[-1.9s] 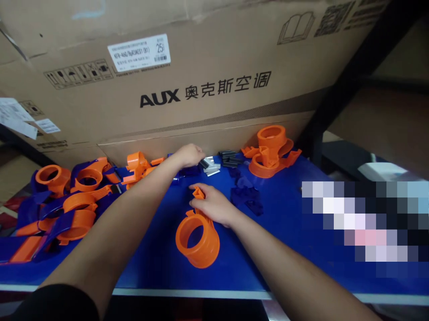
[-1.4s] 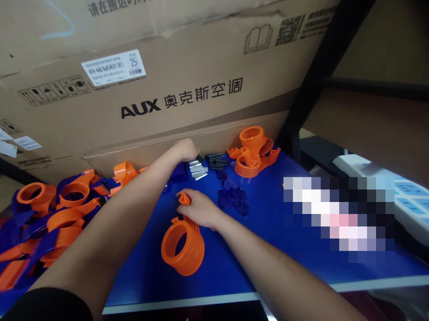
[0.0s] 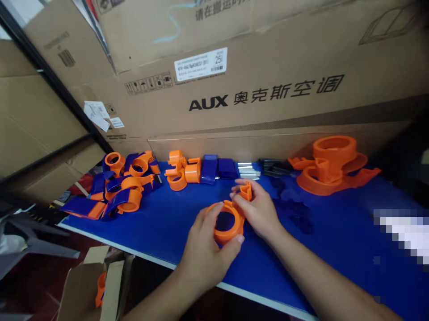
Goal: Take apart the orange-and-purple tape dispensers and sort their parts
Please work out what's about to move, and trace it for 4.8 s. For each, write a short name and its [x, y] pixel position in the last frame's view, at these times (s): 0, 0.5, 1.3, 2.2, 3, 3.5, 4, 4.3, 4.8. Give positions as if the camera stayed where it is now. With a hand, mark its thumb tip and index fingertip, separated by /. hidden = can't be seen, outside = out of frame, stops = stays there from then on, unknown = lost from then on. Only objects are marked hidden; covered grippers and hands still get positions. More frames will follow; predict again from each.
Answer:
orange dispenser frame: [229, 220] [183, 159] [185, 165] stops
orange dispenser frame: [130, 200] [130, 200] [130, 200] [129, 201] [232, 206] [242, 188] [227, 178] [232, 172] [210, 185]
curved purple cover: [117, 202] [117, 202] [117, 202] [117, 205] [214, 216] [223, 186] [209, 177] [216, 179] [207, 181]
small purple blade guard: hidden hidden hidden hidden [217, 235] [224, 226] [231, 216] [235, 210] hidden
left hand: [234, 235]/[223, 201] [191, 162]/[175, 153] [160, 172]/[151, 166] [128, 209]/[124, 187] [230, 186]/[230, 196] [228, 198]/[228, 182] [214, 191]/[207, 173] [219, 198]/[211, 177] [229, 213]/[221, 214]
right hand: [231, 192]/[235, 180] [234, 189]/[236, 175] [230, 193]/[229, 181] [227, 196]/[225, 185] [227, 192]/[226, 187] [248, 176]/[245, 172] [216, 204]/[216, 194] [230, 192]/[228, 195] [225, 198]/[228, 210]

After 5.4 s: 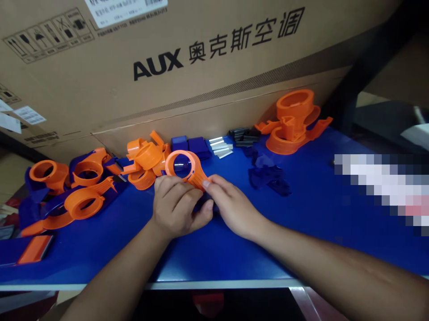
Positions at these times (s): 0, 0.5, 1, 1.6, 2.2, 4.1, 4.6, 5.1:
orange dispenser frame: [186, 169] [183, 172] [187, 167] [199, 154] [199, 157] hidden [231, 130] [219, 136]
curved purple cover: [182, 166] [180, 169] [185, 169] [191, 168] [201, 173] [210, 181] [182, 144] [180, 147]
small purple blade guard: hidden hidden [208, 198] hidden hidden hidden [231, 172] [225, 176]
left hand: [209, 200]/[201, 196] [211, 201]/[208, 199] [193, 194]/[189, 193] [202, 188]/[199, 197] [200, 189]/[198, 192] [192, 175]/[189, 177] [177, 132]/[172, 129] [194, 119]/[188, 118]
right hand: [203, 179]/[208, 194] [203, 179]/[207, 194] [204, 177]/[210, 190] [205, 178]/[219, 178] [200, 184]/[218, 178] unknown

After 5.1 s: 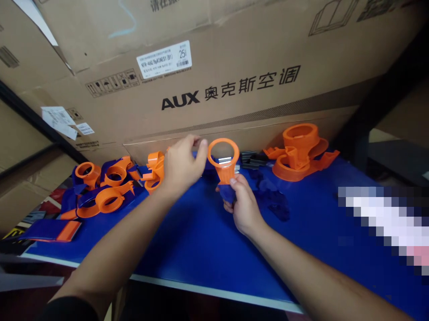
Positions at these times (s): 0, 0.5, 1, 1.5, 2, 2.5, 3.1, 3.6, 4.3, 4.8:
orange dispenser frame: [224, 159] [215, 166] [223, 168] [224, 165] [223, 166] [224, 167] [227, 168] [230, 168] [235, 168] [236, 166]
small purple blade guard: [227, 193] [213, 200] [220, 202] [218, 199] [214, 196] [215, 194] stops
left hand: [204, 145]/[199, 142] [220, 207]/[212, 184] [219, 208]/[214, 196] [221, 212]/[216, 193] [213, 205]/[215, 187] [210, 205]/[215, 186] [210, 205]/[217, 188] [211, 203]/[217, 186] [211, 201]/[217, 184] [209, 200]/[216, 182]
right hand: [228, 180]/[225, 178] [214, 186]/[211, 179] [215, 187]/[214, 183] [215, 183]/[221, 185] [217, 184]/[221, 186] unknown

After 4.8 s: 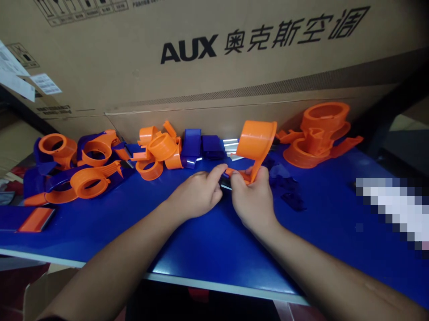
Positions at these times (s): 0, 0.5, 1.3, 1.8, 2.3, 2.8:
orange dispenser frame: [255, 146] [246, 146] [273, 136] [286, 132] [263, 137] [244, 142]
small purple blade guard: [225, 177] [217, 183] hidden hidden hidden hidden
black roller: [226, 183] [225, 186] [236, 188] [246, 180] [243, 183] [241, 187]
left hand: [216, 186]/[226, 165] [209, 187]/[220, 176] [243, 182]/[246, 175] unknown
right hand: [235, 171]/[245, 172] [234, 174]/[242, 174] [245, 169]/[252, 165] [259, 163]/[266, 160] unknown

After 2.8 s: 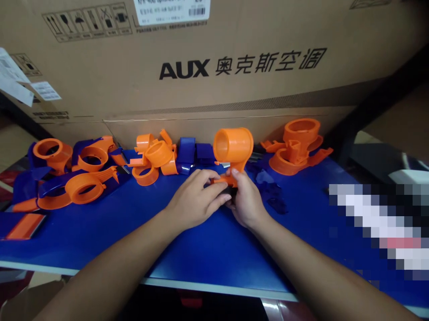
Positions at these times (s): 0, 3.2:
orange dispenser frame: [233, 152] [266, 149]
left hand: [227, 196]/[227, 184] [252, 153]/[256, 151]
right hand: [233, 168]/[228, 172] [260, 164]/[257, 167]

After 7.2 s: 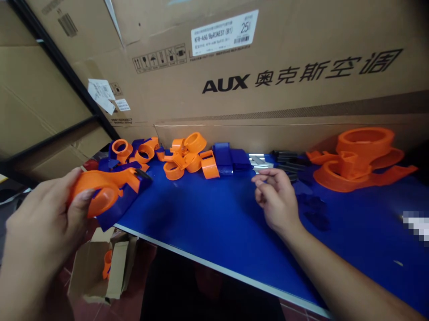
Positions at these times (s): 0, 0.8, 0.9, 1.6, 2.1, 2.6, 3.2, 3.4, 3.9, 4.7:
large orange dispenser frame: [101, 192] [277, 168] [285, 166] [289, 163] [284, 163] [271, 170] [271, 163] [273, 162] [291, 161] [286, 161]
large curved purple cover: [119, 207] [240, 170] [247, 168] [261, 163] [257, 164] [247, 171] [246, 167] [245, 164] [235, 159] [242, 157]
left hand: [93, 193]/[88, 164] [216, 136]/[216, 138] [227, 161]/[222, 156] [259, 196]/[252, 179] [247, 184]/[251, 184] [246, 192]/[246, 191] [245, 189]/[243, 190] [247, 185]/[247, 187] [229, 155]/[225, 158] [249, 166]/[237, 152]
right hand: [255, 182]/[260, 172] [245, 182]/[245, 180] [251, 176]/[252, 176] [253, 175]/[260, 174] [252, 177]/[258, 177] unknown

